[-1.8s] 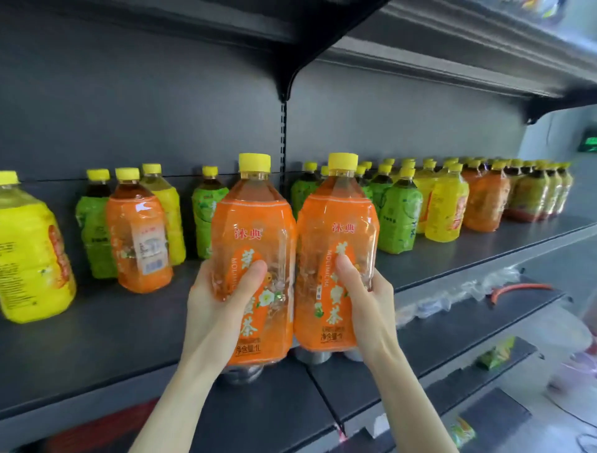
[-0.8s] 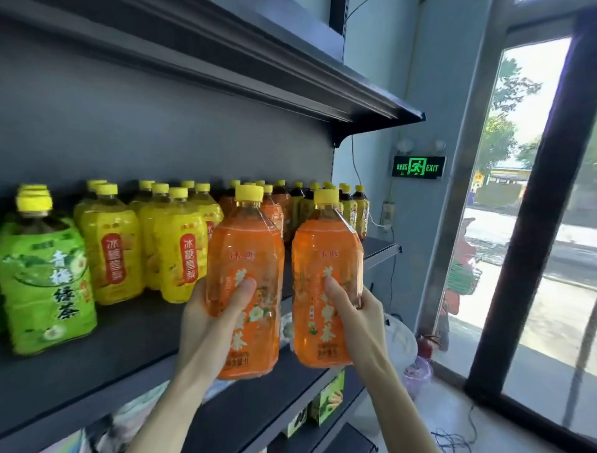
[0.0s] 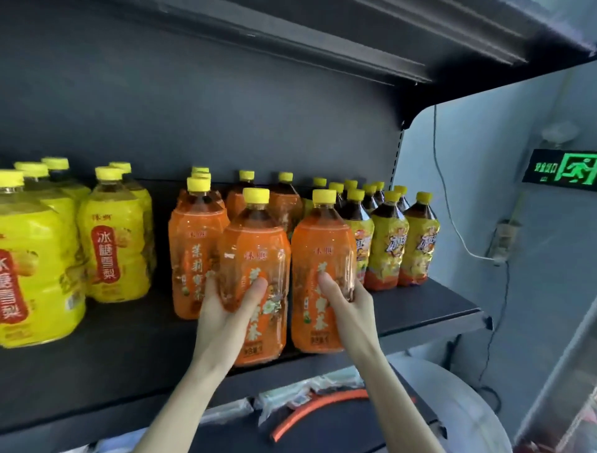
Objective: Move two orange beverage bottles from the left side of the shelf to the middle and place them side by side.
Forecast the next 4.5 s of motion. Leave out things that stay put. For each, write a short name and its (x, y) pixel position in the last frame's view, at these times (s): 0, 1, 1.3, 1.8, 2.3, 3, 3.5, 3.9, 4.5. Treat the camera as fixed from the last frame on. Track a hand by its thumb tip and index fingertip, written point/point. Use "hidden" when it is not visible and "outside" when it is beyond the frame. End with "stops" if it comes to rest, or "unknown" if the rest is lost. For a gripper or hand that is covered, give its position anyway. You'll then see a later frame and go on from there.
orange jasmine tea bottle: (255, 280) (263, 260) (262, 252) (260, 242) (262, 241) (259, 232) (269, 229) (269, 219) hidden
orange jasmine tea bottle: (323, 276) (316, 253) (311, 246) (305, 238) (303, 236) (296, 230) (313, 227) (310, 226) hidden
left hand: (265, 281)/(239, 253) (270, 296)/(234, 281) (266, 283)/(232, 267) (261, 271)/(240, 256) (255, 265)/(259, 208) (253, 237)/(256, 201) (284, 229)/(273, 211) (145, 257)/(135, 266) unknown
right hand: (317, 275)/(318, 271) (308, 283)/(328, 262) (308, 273)/(326, 261) (304, 262)/(320, 249) (304, 257)/(314, 210) (302, 249)/(306, 217) (304, 222)/(305, 215) (202, 229)/(202, 231) outside

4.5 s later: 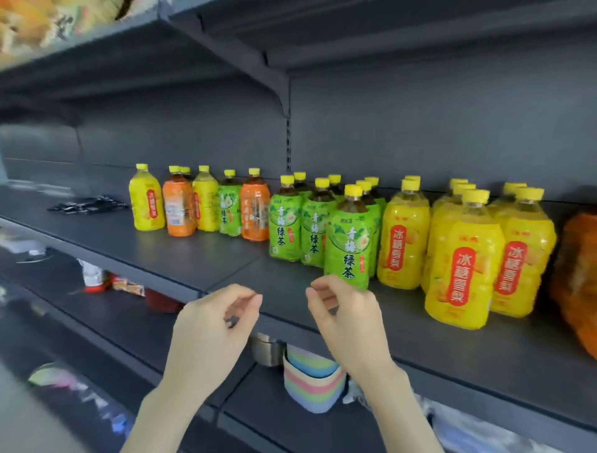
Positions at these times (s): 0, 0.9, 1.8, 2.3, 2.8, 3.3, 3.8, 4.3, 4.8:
orange jasmine tea bottle: (179, 204) (179, 204) (183, 203) (181, 206) (179, 207) (159, 211) (168, 245) (344, 354) outside
orange jasmine tea bottle: (255, 207) (255, 207) (250, 206) (206, 211) (200, 211) (181, 217) (191, 269) outside outside
left hand: (261, 299)/(261, 302) (168, 211)/(161, 201) (181, 194)/(180, 190) (169, 196)/(182, 193) (169, 200)/(179, 198) (146, 201)/(162, 197) (138, 229)/(178, 230) (316, 336)/(361, 325) outside
right hand: (310, 288)/(309, 290) (195, 207)/(203, 206) (236, 203)/(263, 203) (187, 209)/(222, 210) (183, 206)/(212, 206) (165, 207)/(194, 211) (160, 247)/(213, 257) (409, 437)/outside outside

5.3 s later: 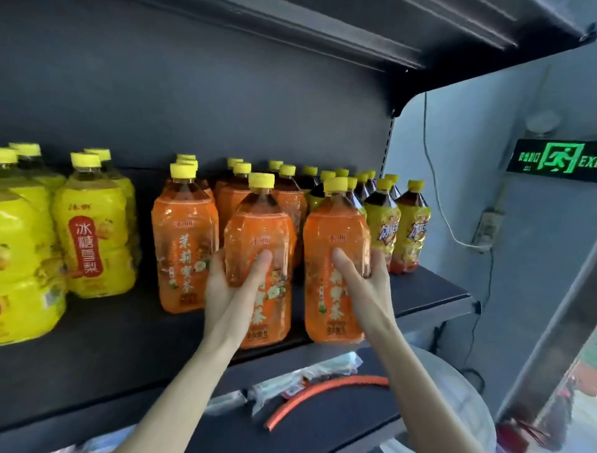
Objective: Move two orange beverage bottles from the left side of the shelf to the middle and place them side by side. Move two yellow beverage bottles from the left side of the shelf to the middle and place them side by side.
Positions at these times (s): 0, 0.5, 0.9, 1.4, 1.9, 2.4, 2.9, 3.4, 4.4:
orange jasmine tea bottle: (259, 265) (257, 253) (257, 251) (252, 241) stops
orange jasmine tea bottle: (336, 264) (315, 246) (312, 244) (304, 237) stops
left hand: (271, 251)/(245, 233) (282, 265)/(226, 240) (280, 280)/(233, 264) (262, 270)/(226, 261) (256, 272)/(227, 259) (257, 272)/(228, 259) (250, 271)/(175, 247) (249, 274)/(179, 246) outside
right hand: (333, 254)/(345, 246) (316, 246)/(316, 238) (306, 273)/(325, 245) (298, 265)/(323, 245) (297, 264)/(322, 241) (298, 268)/(321, 239) (297, 270)/(319, 229) (299, 271)/(320, 229) (62, 270)/(73, 266)

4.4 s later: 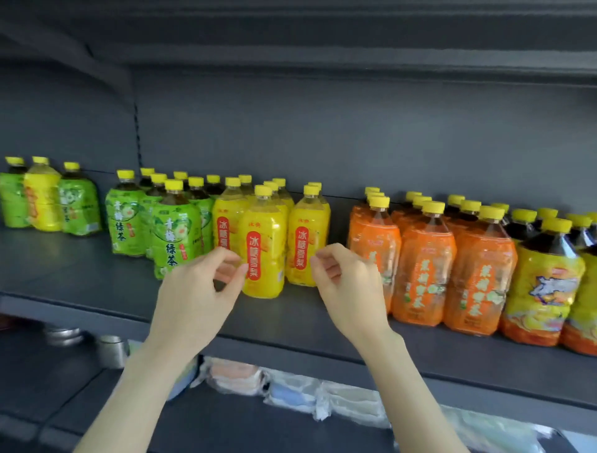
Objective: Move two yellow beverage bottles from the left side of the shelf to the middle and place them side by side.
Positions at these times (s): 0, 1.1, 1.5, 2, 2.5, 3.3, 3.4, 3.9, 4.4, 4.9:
yellow pear drink bottle: hidden outside outside outside outside outside outside outside (42, 246) (184, 247)
yellow pear drink bottle: (44, 195) (44, 195) (44, 195) (39, 193) outside outside outside outside (74, 274) (231, 263)
left hand: (249, 266)/(244, 265) outside outside outside outside outside outside outside (9, 221)/(76, 222) (174, 231)/(194, 225)
right hand: (312, 257)/(313, 255) (9, 188)/(18, 192) (6, 186)/(23, 181) (20, 184)/(50, 172) outside/(7, 169) outside outside outside (69, 244)/(94, 246) (234, 243)/(252, 241)

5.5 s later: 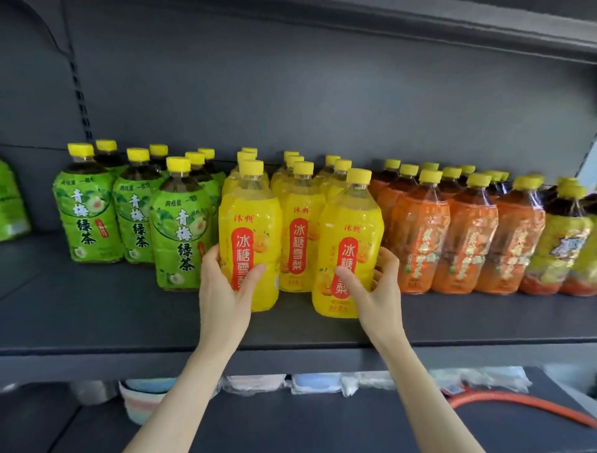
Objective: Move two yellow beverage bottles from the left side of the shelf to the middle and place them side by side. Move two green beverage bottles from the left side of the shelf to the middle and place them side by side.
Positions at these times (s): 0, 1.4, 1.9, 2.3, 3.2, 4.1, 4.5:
yellow pear drink bottle: (250, 240) (246, 226) stops
yellow pear drink bottle: (348, 247) (352, 233) stops
left hand: (263, 263)/(226, 241) (293, 260)/(218, 227) (289, 257)/(215, 229) (290, 257)/(215, 230) (70, 244)/(73, 250) outside outside
right hand: (337, 270)/(368, 245) (337, 254)/(371, 236) (338, 255)/(370, 235) (337, 254)/(370, 235) (169, 238)/(178, 236) outside outside

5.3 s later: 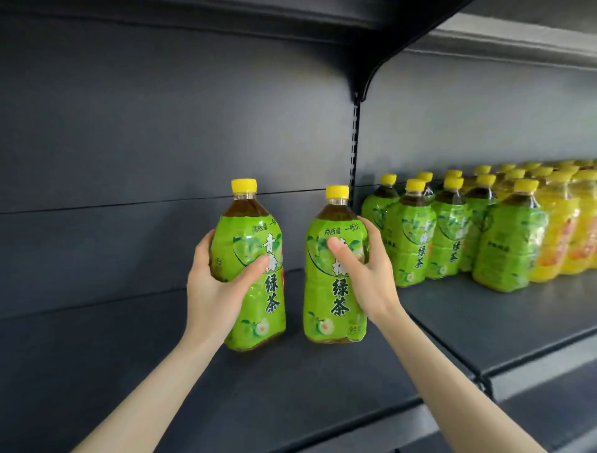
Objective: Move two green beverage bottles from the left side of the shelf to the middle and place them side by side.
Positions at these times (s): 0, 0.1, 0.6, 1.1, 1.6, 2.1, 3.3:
green plum tea bottle: (248, 269) (280, 273) (465, 297) (478, 263) (467, 260) (439, 251) (446, 249)
green plum tea bottle: (336, 268) (368, 276) (522, 294) (493, 256) (476, 252) (454, 245) (442, 244)
left hand: (266, 258)/(228, 226) (298, 262)/(262, 231) (502, 287)/(449, 253) (509, 259)/(471, 236) (519, 284)/(455, 257) (473, 273)/(430, 247) (496, 268)/(435, 246)
right hand: (327, 239)/(347, 214) (373, 246)/(389, 216) (579, 259)/(577, 228) (539, 237)/(539, 222) (528, 274)/(540, 231) (504, 265)/(506, 236) (497, 271)/(527, 222)

